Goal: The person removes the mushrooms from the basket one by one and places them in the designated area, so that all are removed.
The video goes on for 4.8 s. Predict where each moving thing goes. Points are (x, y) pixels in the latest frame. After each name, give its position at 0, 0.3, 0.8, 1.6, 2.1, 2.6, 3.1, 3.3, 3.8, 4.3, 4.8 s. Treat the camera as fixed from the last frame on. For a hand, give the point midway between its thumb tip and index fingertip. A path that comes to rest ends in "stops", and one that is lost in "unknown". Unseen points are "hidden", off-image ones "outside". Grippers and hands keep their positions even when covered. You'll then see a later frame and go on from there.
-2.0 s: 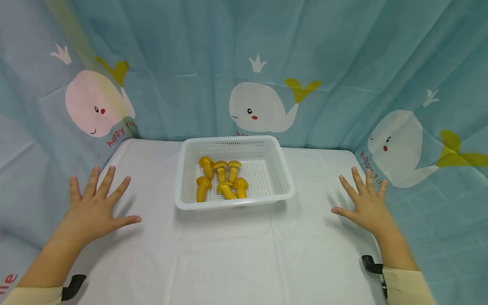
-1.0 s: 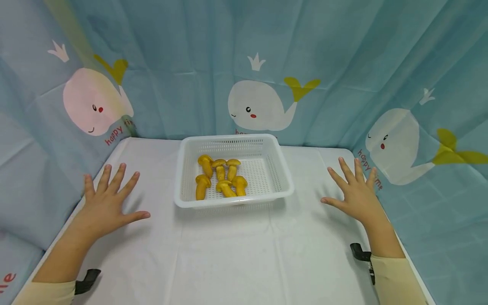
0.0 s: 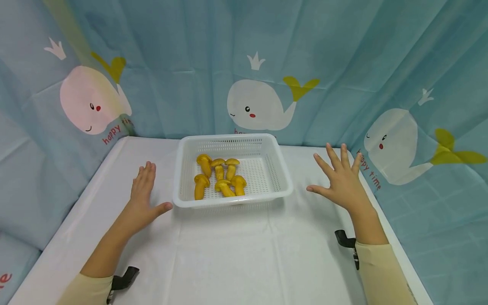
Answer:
left hand: (158, 186) (165, 184) (172, 186) (175, 188) stops
right hand: (309, 173) (305, 170) (293, 162) (263, 143) (243, 133) (228, 126) (223, 138) (223, 144) (226, 158) (227, 164) (225, 163)

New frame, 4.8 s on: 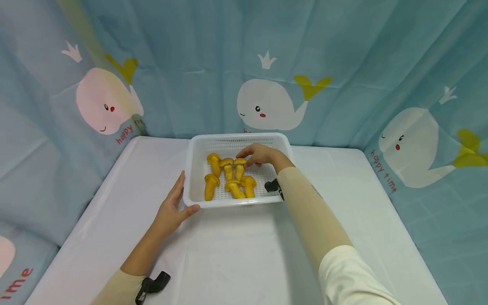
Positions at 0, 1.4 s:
yellow mushroom: (239, 168) (245, 157)
right hand: (235, 163) (240, 150)

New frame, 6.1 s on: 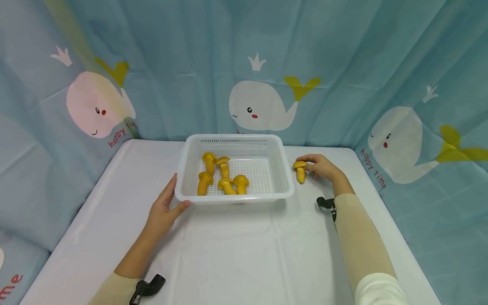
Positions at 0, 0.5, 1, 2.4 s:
right hand: (297, 164) (302, 159) (305, 143) (236, 128)

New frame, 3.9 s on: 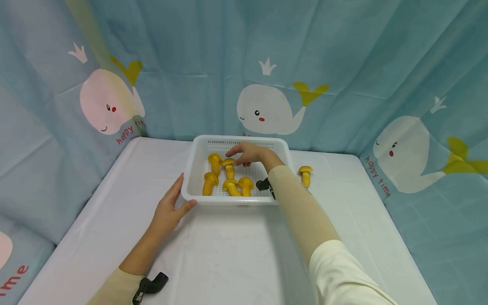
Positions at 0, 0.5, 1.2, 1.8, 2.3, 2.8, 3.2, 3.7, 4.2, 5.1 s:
yellow mushroom: (230, 168) (230, 169) (229, 168) (229, 163) (237, 155) (249, 158) (257, 161) (275, 167) (294, 172) (328, 177)
right hand: (224, 161) (224, 163) (222, 164) (221, 156) (229, 148) (242, 149) (252, 153) (272, 158) (293, 163) (328, 167)

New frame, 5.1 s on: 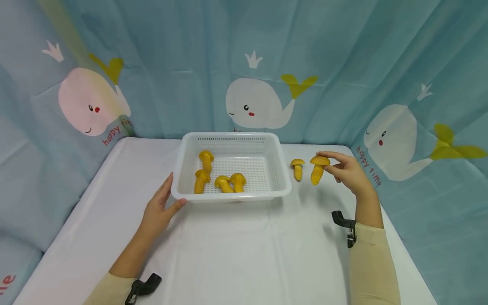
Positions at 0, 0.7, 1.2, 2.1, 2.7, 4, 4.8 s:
right hand: (318, 160) (320, 165) (320, 165) (311, 161) (313, 161) (253, 149) (233, 164)

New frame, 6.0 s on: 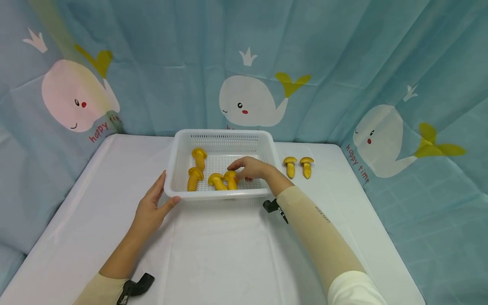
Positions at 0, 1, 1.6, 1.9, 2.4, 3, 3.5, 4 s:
yellow mushroom: (231, 180) (231, 179) (232, 174) (234, 174) (240, 172) (252, 170) (264, 170) (273, 171)
right hand: (225, 175) (224, 174) (225, 166) (227, 165) (234, 163) (249, 161) (262, 161) (273, 161)

